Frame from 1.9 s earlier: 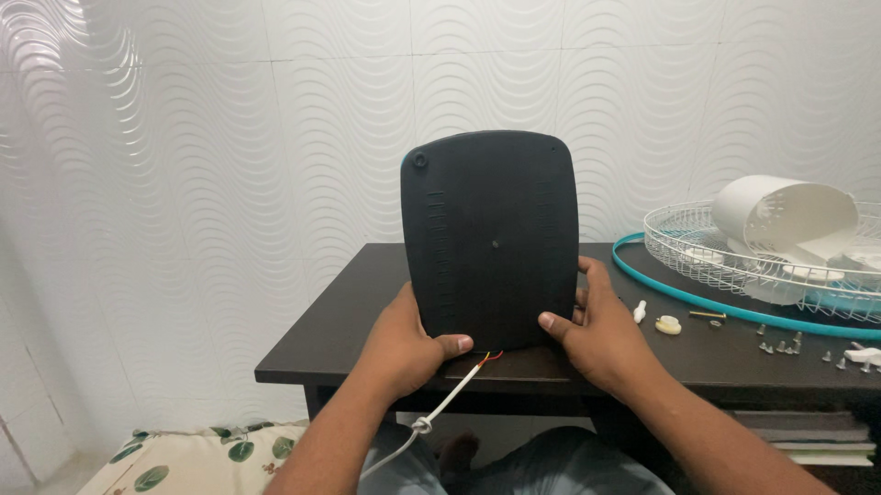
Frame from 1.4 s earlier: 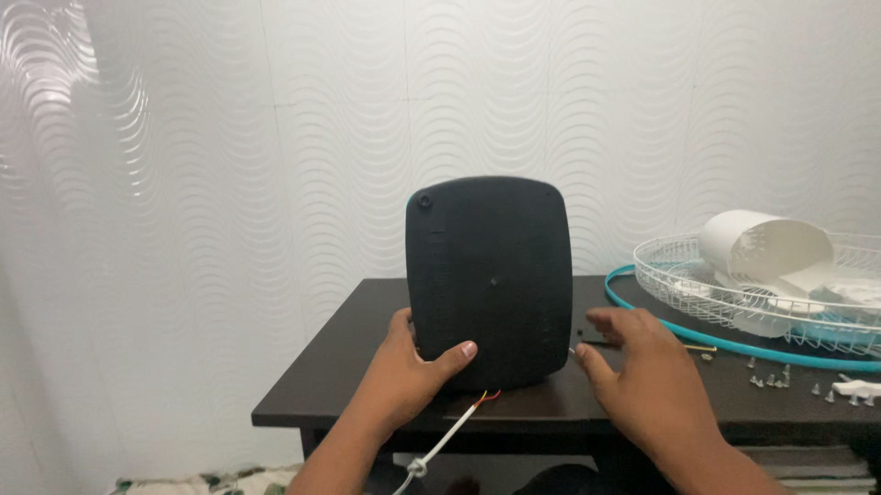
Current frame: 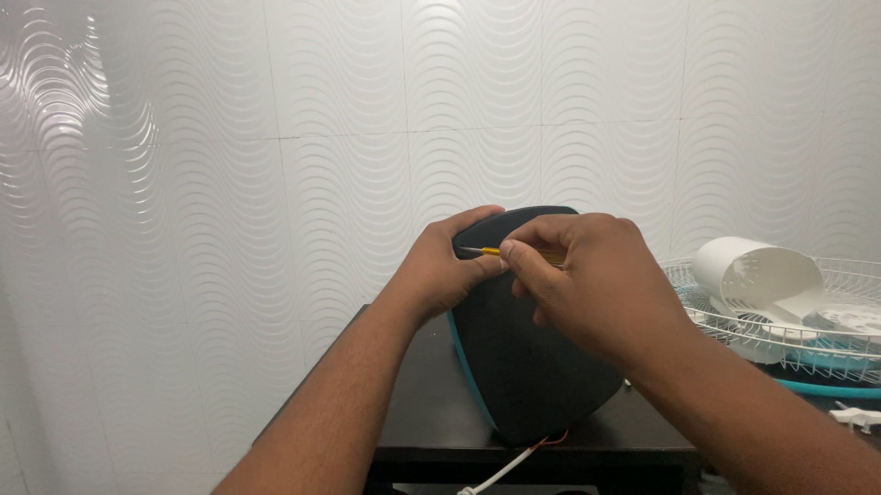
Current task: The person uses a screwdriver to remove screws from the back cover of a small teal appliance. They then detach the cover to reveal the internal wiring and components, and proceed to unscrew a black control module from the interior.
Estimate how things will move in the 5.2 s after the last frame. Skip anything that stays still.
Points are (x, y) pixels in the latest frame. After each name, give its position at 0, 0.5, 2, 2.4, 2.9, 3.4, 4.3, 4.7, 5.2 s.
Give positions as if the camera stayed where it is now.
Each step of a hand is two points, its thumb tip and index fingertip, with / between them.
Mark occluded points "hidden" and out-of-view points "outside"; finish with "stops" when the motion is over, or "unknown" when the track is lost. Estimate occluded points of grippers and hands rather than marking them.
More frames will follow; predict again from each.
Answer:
yellow screwdriver: (516, 254) (526, 249) hidden (511, 230) (524, 226) (514, 228) (500, 231) (511, 229) (497, 236)
right hand: (500, 247)/(509, 262) (489, 259)/(499, 236) (483, 246)/(514, 241) (494, 257)/(494, 242) (493, 235)/(514, 237) (493, 244)/(502, 229) (484, 230)/(527, 249) (490, 255)/(502, 236) (496, 203)/(513, 233)

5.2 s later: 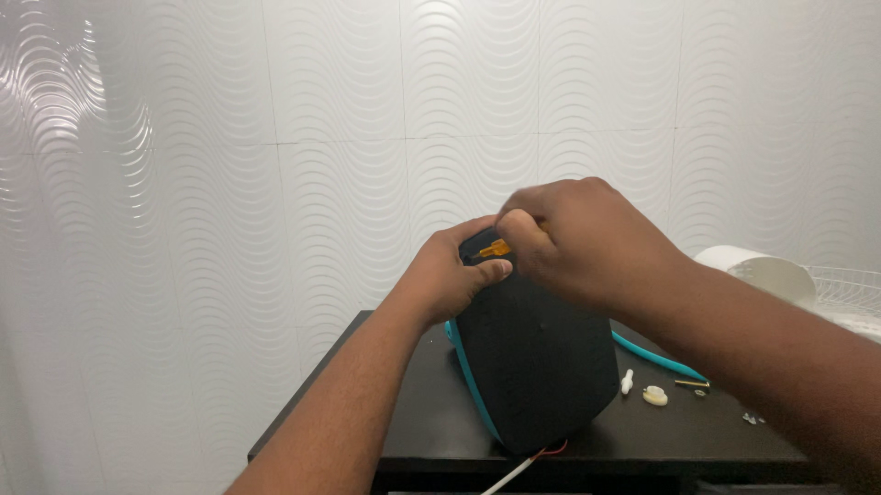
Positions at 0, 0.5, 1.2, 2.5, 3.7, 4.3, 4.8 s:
yellow screwdriver: (500, 247) (526, 240) (528, 240) (531, 239) (519, 245) stops
left hand: (511, 270)/(506, 225) (511, 269)/(502, 231) (510, 269)/(502, 223) (512, 269)/(505, 223) (464, 263)/(468, 249) (455, 256)/(465, 253) (451, 254)/(463, 249)
right hand: (499, 214)/(515, 244) (487, 246)/(506, 239) (497, 261)/(504, 242) (494, 262)/(496, 248) (495, 265)/(494, 252) (493, 260)/(508, 251) (497, 262)/(503, 244)

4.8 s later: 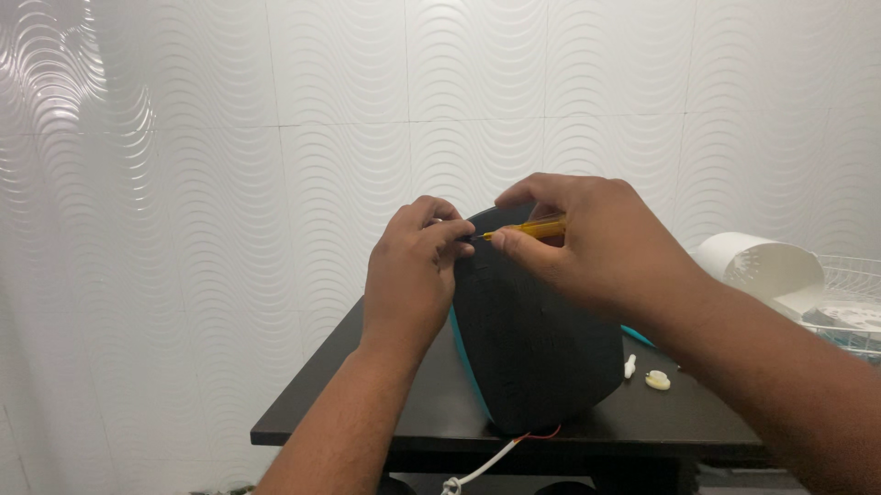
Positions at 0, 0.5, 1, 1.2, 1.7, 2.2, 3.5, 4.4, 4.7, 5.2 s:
black plastic back cover: (537, 316) (535, 318) (538, 319) (537, 317) (521, 308) (513, 320) (483, 320) stops
teal fan base with wiring: (464, 352) (462, 352) (462, 356) (462, 359) (492, 277) (517, 210) (495, 305) stops
yellow screwdriver: (531, 230) (527, 235) (525, 238) (524, 241) (633, 332) (609, 363) (604, 394) stops
small black rubber foot with screw: (465, 239) (465, 241) hidden hidden hidden hidden (500, 306) (628, 372) (642, 379) (646, 380)
left hand: (458, 239)/(470, 234) (456, 240)/(467, 234) (450, 246)/(467, 233) (443, 253)/(467, 228) (428, 243)/(442, 229) (441, 234)/(429, 230) (503, 315)/(499, 291) (618, 372)/(630, 373) (631, 374)/(646, 376) (635, 378)/(651, 381)
right hand: (504, 246)/(510, 228) (502, 238)/(512, 230) (502, 252)/(494, 232) (497, 255)/(495, 231) (643, 339)/(644, 343) (571, 356)/(586, 387) (605, 357)/(610, 343) (631, 384)/(621, 367) (647, 382)/(649, 380) (667, 382)/(661, 381)

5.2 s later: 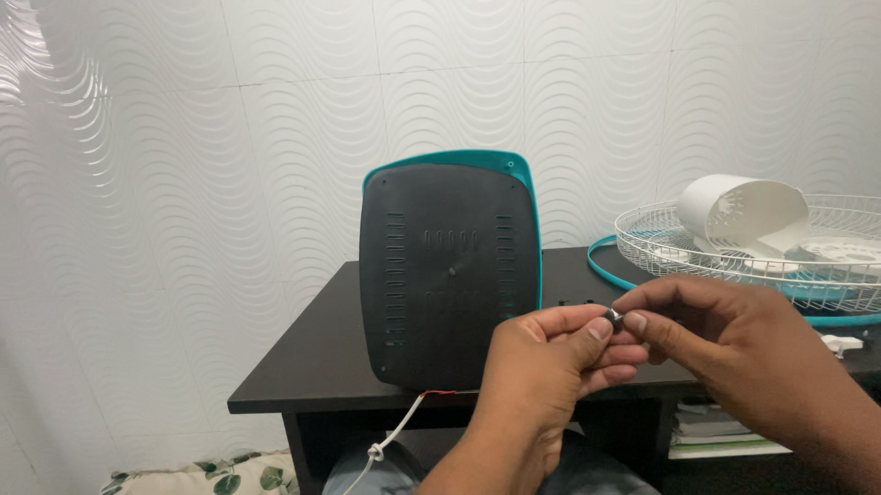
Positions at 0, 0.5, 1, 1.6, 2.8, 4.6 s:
black plastic back cover: (450, 274) (450, 274) (450, 274) (450, 274) (451, 268) (796, 158)
small black rubber foot with screw: (614, 319) (686, 298) hidden hidden hidden hidden
left hand: (604, 318)/(621, 321) (603, 313)/(614, 324) (491, 290)/(499, 294) (360, 296)/(326, 287) (363, 263)/(408, 271) (408, 279)/(413, 283)
right hand: (638, 320)/(634, 320) (712, 295)/(705, 300) (803, 321)/(801, 323) (790, 327)/(804, 327) (516, 287)/(543, 263) (815, 172)/(828, 148)

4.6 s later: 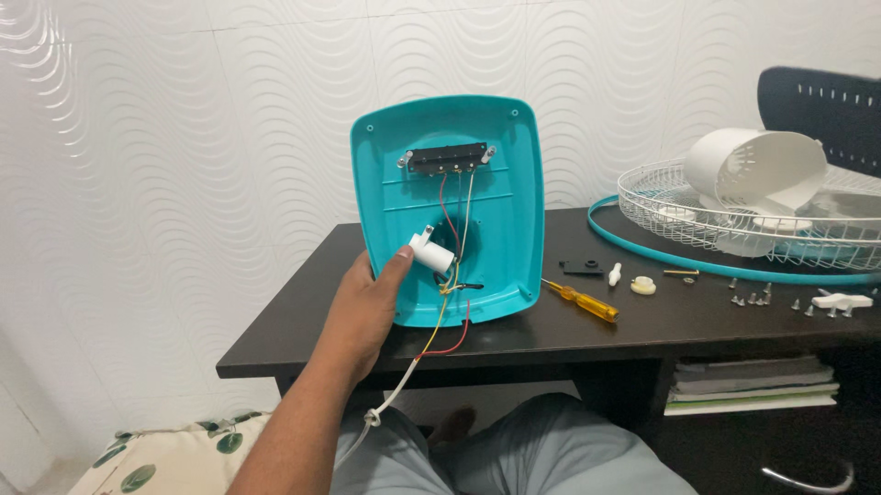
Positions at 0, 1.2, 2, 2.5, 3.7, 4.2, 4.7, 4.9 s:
black plastic back cover: (826, 117) (718, 164) stops
teal fan base with wiring: (450, 210) (451, 212) (456, 207) (455, 209) (432, 189) (429, 191) (440, 203) (441, 204)
yellow screwdriver: (584, 301) (584, 301) (584, 301) (584, 301) (584, 301) (584, 301) (584, 301) (561, 288)
left hand: (406, 249)/(411, 254) (406, 251)/(412, 253) (402, 258)/(408, 250) (410, 262)/(412, 251) (378, 251)/(374, 250) (385, 252)/(391, 251) (407, 266)/(398, 238) (424, 257)/(403, 240)
right hand: (837, 136)/(853, 110) (827, 117)/(823, 111) (516, 255)/(545, 236) (522, 265)/(534, 252) (481, 277)/(491, 234) (470, 292)/(490, 247) (537, 265)/(544, 250) (553, 289)/(561, 258)

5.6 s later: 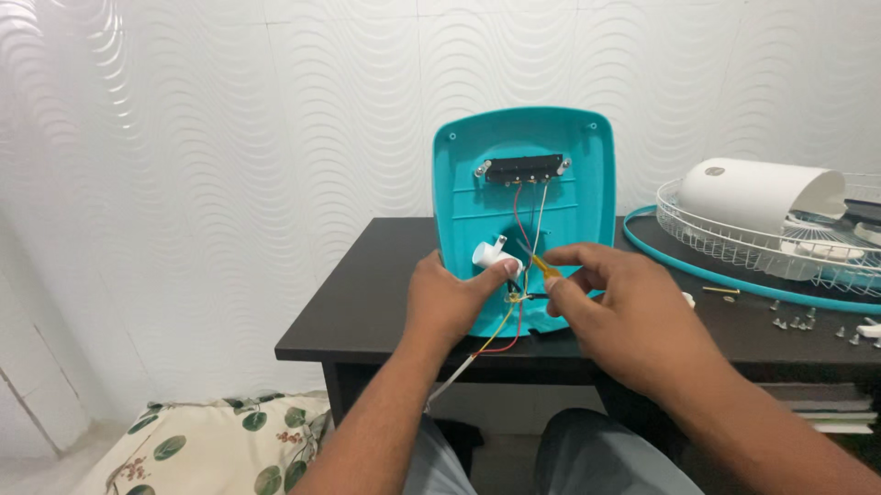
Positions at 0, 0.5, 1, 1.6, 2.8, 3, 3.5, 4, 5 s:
yellow screwdriver: (546, 269) (534, 279) (524, 268) (513, 243) (545, 253) (538, 259) (540, 267) (535, 202) (508, 199)
left hand: (512, 265)/(483, 261) (511, 268)/(484, 265) (509, 263)/(485, 261) (509, 260)/(489, 256) (494, 244)/(486, 256) stops
right hand: (548, 277)/(548, 259) (535, 269)/(517, 278) (530, 267)/(517, 272) (533, 266)/(524, 264) (514, 252)/(541, 248) (523, 269)/(522, 248) (506, 268)/(511, 246) (505, 249)/(504, 230) (501, 245)/(505, 230)

